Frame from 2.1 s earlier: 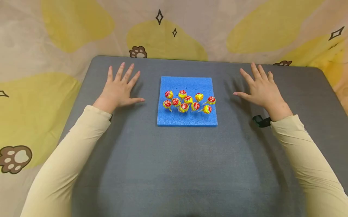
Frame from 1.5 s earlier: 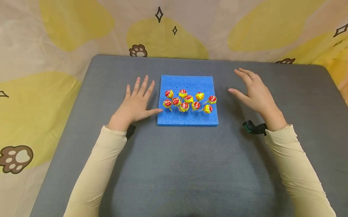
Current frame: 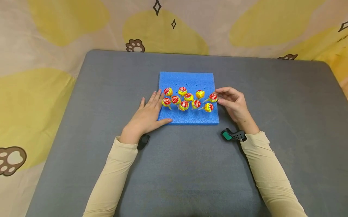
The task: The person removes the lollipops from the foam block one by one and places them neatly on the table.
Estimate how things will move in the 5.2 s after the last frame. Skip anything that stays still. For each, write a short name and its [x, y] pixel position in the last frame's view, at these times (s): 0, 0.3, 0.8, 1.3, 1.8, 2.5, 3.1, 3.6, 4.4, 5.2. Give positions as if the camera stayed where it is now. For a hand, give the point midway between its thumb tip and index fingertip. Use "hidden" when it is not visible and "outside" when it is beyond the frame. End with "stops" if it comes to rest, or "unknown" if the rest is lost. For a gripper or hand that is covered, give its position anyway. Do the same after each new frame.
yellow and red wrapped lollipop: [213, 98] [213, 98] [213, 97] [214, 96] [218, 93] [221, 91] [221, 90] [222, 90] [224, 88] [229, 87]
right hand: [215, 96] [214, 97] [211, 98] [213, 96] [217, 93] [221, 90] [221, 89] [222, 89] [224, 87] [230, 85]

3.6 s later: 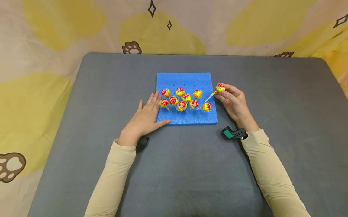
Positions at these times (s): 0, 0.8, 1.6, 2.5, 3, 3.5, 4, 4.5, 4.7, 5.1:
yellow and red wrapped lollipop: [219, 89] [222, 87] [226, 86] [226, 86] [225, 85] [219, 86] [221, 88] stops
right hand: [219, 88] [222, 86] [227, 84] [227, 84] [225, 83] [219, 84] stops

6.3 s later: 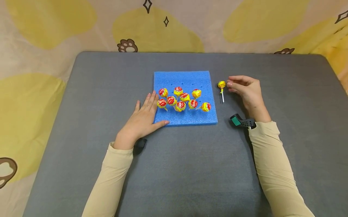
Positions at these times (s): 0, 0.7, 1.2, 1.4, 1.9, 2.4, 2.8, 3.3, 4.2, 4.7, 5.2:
yellow and red wrapped lollipop: [206, 107] [206, 107] [206, 107] [206, 107] [206, 107] [206, 106] [206, 103] [207, 100] [217, 89] [222, 86] [233, 81]
right hand: [225, 81] [215, 94] [209, 103] [208, 104] [206, 107] [206, 107] [206, 103] [207, 100] [217, 88] [224, 84] [234, 80]

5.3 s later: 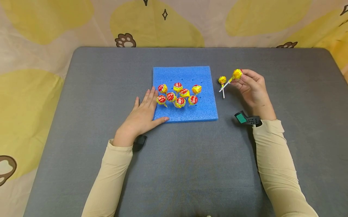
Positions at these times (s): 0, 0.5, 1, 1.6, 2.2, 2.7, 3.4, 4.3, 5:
yellow and red wrapped lollipop: [235, 76] [241, 74] [236, 80] [232, 81] stops
right hand: [238, 74] [243, 72] [236, 75] [231, 77] [230, 78] [232, 79] [236, 77] [233, 74] [212, 83]

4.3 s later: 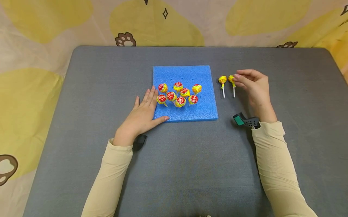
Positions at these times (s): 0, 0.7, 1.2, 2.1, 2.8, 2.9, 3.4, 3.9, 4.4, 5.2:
yellow and red wrapped lollipop: [197, 89] [197, 89] [197, 89] [197, 89] [197, 89] [197, 89] [197, 89] [196, 89] [196, 89] [207, 81]
right hand: [234, 74] [212, 83] [199, 88] [197, 91] [198, 91] [198, 90] [196, 92] [196, 94] [196, 94] [202, 87]

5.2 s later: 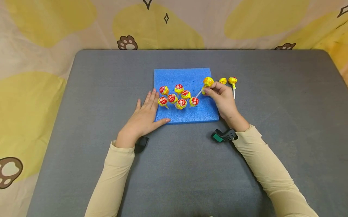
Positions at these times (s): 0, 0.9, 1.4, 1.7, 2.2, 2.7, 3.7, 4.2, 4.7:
yellow and red wrapped lollipop: [207, 83] [242, 79] [239, 83] [242, 80] [242, 80] stops
right hand: [203, 89] [239, 85] [240, 86] [243, 83] [243, 84] [241, 86] [242, 86] [245, 83] [237, 82]

